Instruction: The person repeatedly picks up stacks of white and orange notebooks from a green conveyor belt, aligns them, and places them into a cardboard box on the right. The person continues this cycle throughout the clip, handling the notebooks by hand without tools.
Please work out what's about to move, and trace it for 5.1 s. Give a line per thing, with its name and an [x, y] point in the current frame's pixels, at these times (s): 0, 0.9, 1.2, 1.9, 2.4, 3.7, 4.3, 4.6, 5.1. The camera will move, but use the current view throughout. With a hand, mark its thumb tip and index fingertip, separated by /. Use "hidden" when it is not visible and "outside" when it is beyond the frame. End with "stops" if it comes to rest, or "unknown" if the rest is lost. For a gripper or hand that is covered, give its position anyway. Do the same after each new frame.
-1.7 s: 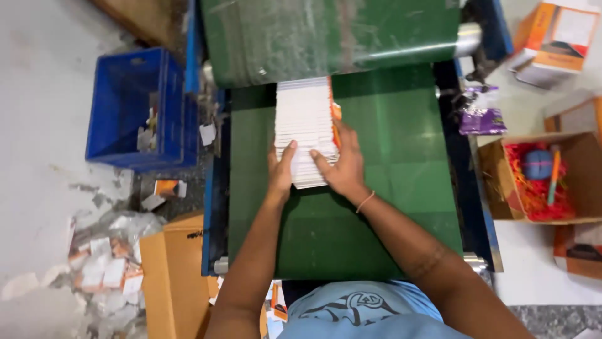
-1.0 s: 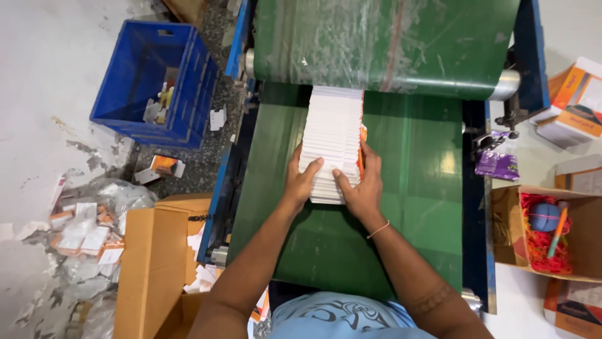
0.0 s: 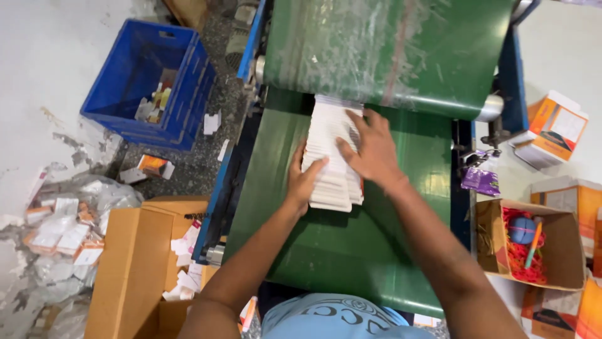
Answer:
stack of white and orange flat cartons: [334, 158] [325, 171] [391, 212] [427, 146] [428, 142] [492, 283] [457, 260] [467, 263] [457, 260]
left hand: [324, 160]/[315, 139] [317, 176]/[310, 164] [360, 250]/[370, 209] [407, 194]/[413, 128] [414, 191]/[400, 135] [512, 219]/[506, 213] [444, 246]/[448, 238] [439, 234]/[441, 226] [447, 242]/[448, 238]
right hand: [340, 143]/[352, 112] [326, 166]/[339, 130] [374, 246]/[416, 195] [412, 195]/[434, 139] [419, 157]/[469, 119] [506, 313]/[497, 278] [479, 285]/[456, 251] [495, 290]/[463, 249] [486, 287]/[456, 248]

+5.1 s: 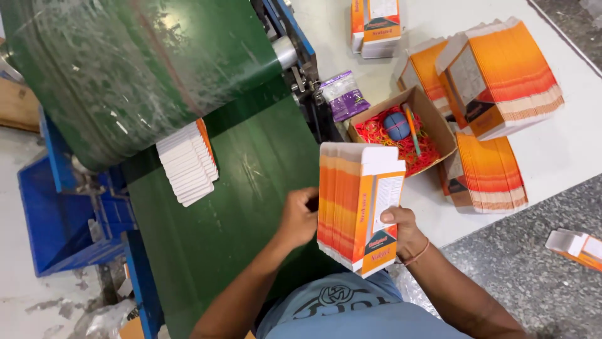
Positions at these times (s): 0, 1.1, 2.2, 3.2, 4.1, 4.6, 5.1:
stack of white and orange flat cartons: [360, 207] [399, 195] [352, 219] [350, 174] [320, 198] [339, 218] [544, 289]
left hand: [335, 204]/[337, 199] outside/[323, 334] [313, 208]/[329, 195] [318, 253]/[322, 227] [305, 224]/[271, 171] [314, 229]/[285, 175] [333, 231]/[334, 211]
right hand: [389, 217]/[358, 195] [428, 213]/[404, 187] [376, 230]/[349, 208] [364, 184]/[349, 166] [332, 226]/[339, 158] [369, 247]/[365, 190] [567, 303]/[560, 301]

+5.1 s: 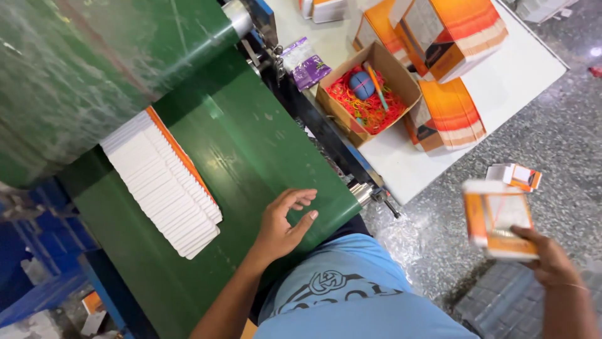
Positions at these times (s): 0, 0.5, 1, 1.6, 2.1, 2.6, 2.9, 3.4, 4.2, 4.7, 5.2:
stack of white and orange flat cartons: [162, 183] [162, 183] [77, 278] [115, 210] [123, 213] [126, 217] [126, 218] [127, 218] [118, 221] [117, 221] [113, 225]
left hand: [314, 210]/[311, 190] [292, 221]/[288, 207] [189, 266]/[148, 265] [142, 178]/[125, 171] [151, 185]/[135, 174] [155, 188]/[137, 179] [156, 190]/[138, 180] [160, 190]/[141, 180] [166, 195]/[143, 182] [170, 197]/[145, 183] [175, 201]/[146, 187]
right hand: [519, 228]/[511, 228] [502, 161]/[513, 159] [230, 213]/[226, 197] [162, 179]/[147, 141] [170, 183]/[155, 144] [176, 186]/[161, 148] [174, 188]/[159, 149] [178, 188]/[163, 150] [179, 191]/[164, 152] [182, 192]/[167, 155] [188, 193]/[170, 158]

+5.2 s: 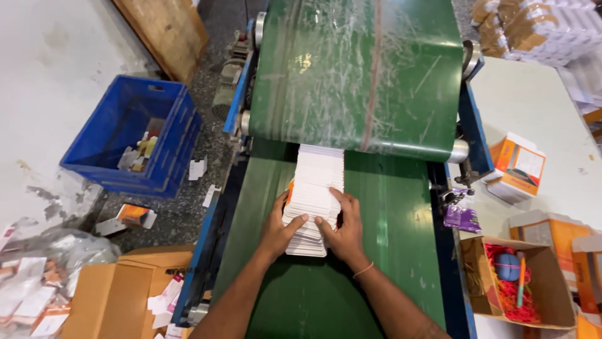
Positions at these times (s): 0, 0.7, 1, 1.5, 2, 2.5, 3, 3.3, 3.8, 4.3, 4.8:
stack of white and orange flat cartons: [314, 201] [316, 201] [315, 201] [314, 201] [315, 199] [321, 260] [380, 193] [398, 191] [402, 194] [401, 293] [483, 313]
left hand: [305, 216]/[289, 191] [307, 225]/[289, 194] [308, 225]/[286, 194] [307, 229]/[288, 197] [309, 201]/[288, 186] [305, 285]/[299, 245] [365, 240]/[364, 178] [385, 239]/[379, 171] [395, 236]/[375, 181] [397, 290]/[397, 262] [487, 252]/[483, 243]
right hand: [317, 218]/[332, 190] [318, 223]/[334, 195] [319, 224]/[334, 195] [316, 224]/[332, 194] [325, 187]/[330, 161] [329, 278]/[346, 244] [388, 242]/[405, 186] [391, 237]/[407, 190] [395, 206]/[434, 176] [410, 313]/[403, 281] outside/[483, 308]

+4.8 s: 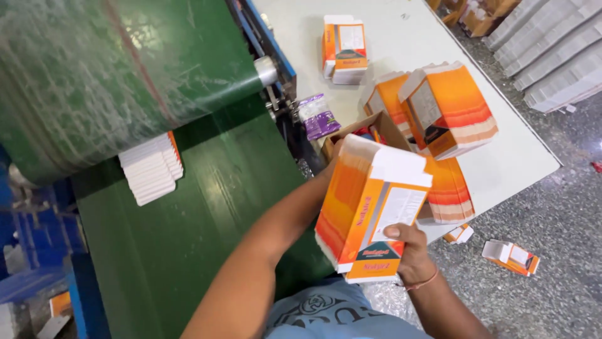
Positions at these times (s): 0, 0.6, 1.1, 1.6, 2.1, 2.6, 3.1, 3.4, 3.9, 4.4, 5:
stack of white and orange flat cartons: [373, 209] [344, 212] [303, 235] [294, 234] [316, 220] [291, 243] [299, 251] [283, 254] [269, 227] [269, 222] [286, 180]
yellow-green rubber band: hidden hidden hidden hidden [237, 227] [240, 237] [242, 247] hidden hidden hidden hidden
left hand: [355, 154]/[351, 146] [322, 216]/[324, 205] [277, 240]/[275, 227] [265, 249]/[257, 241] [233, 234]/[229, 231] [268, 255]/[263, 244] [229, 241]/[240, 239] [232, 266]/[244, 201] [241, 256]/[223, 250] [256, 247]/[258, 235] [226, 263]/[213, 262]
right hand: [392, 232]/[373, 203] [371, 222]/[343, 201] [330, 232]/[296, 220] [319, 234]/[290, 225] [341, 228]/[308, 214] [317, 245]/[283, 232] [328, 249]/[286, 229] [312, 273]/[278, 215] [289, 232]/[270, 200] [285, 223]/[275, 196] [295, 202]/[289, 157]

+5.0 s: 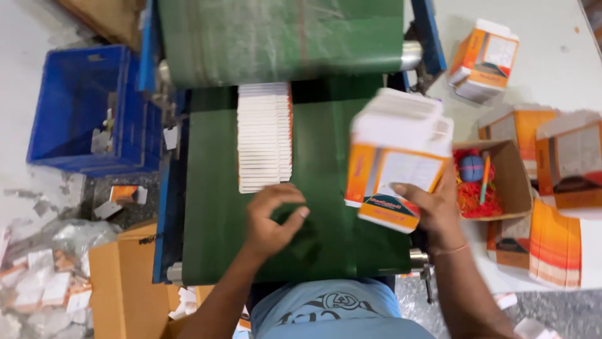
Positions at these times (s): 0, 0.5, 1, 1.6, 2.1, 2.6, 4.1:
stack of white and orange flat cartons: [399, 160] [384, 192] [374, 191] [454, 338] outside hidden hidden
stack of white and orange flat cartons: [264, 137] [264, 137] [264, 137] [264, 137] [264, 137] [264, 137] [280, 126]
left hand: [308, 210]/[298, 204] [350, 213]/[334, 154] [358, 213]/[342, 164] [362, 218]/[366, 198] [374, 244]/[381, 227] [313, 204]/[314, 193] [268, 130]/[262, 117]
right hand: [401, 183]/[409, 140] [413, 218]/[433, 158] [384, 223]/[393, 164] outside/[467, 308] outside [392, 235]/[372, 208] [288, 117]/[290, 93]

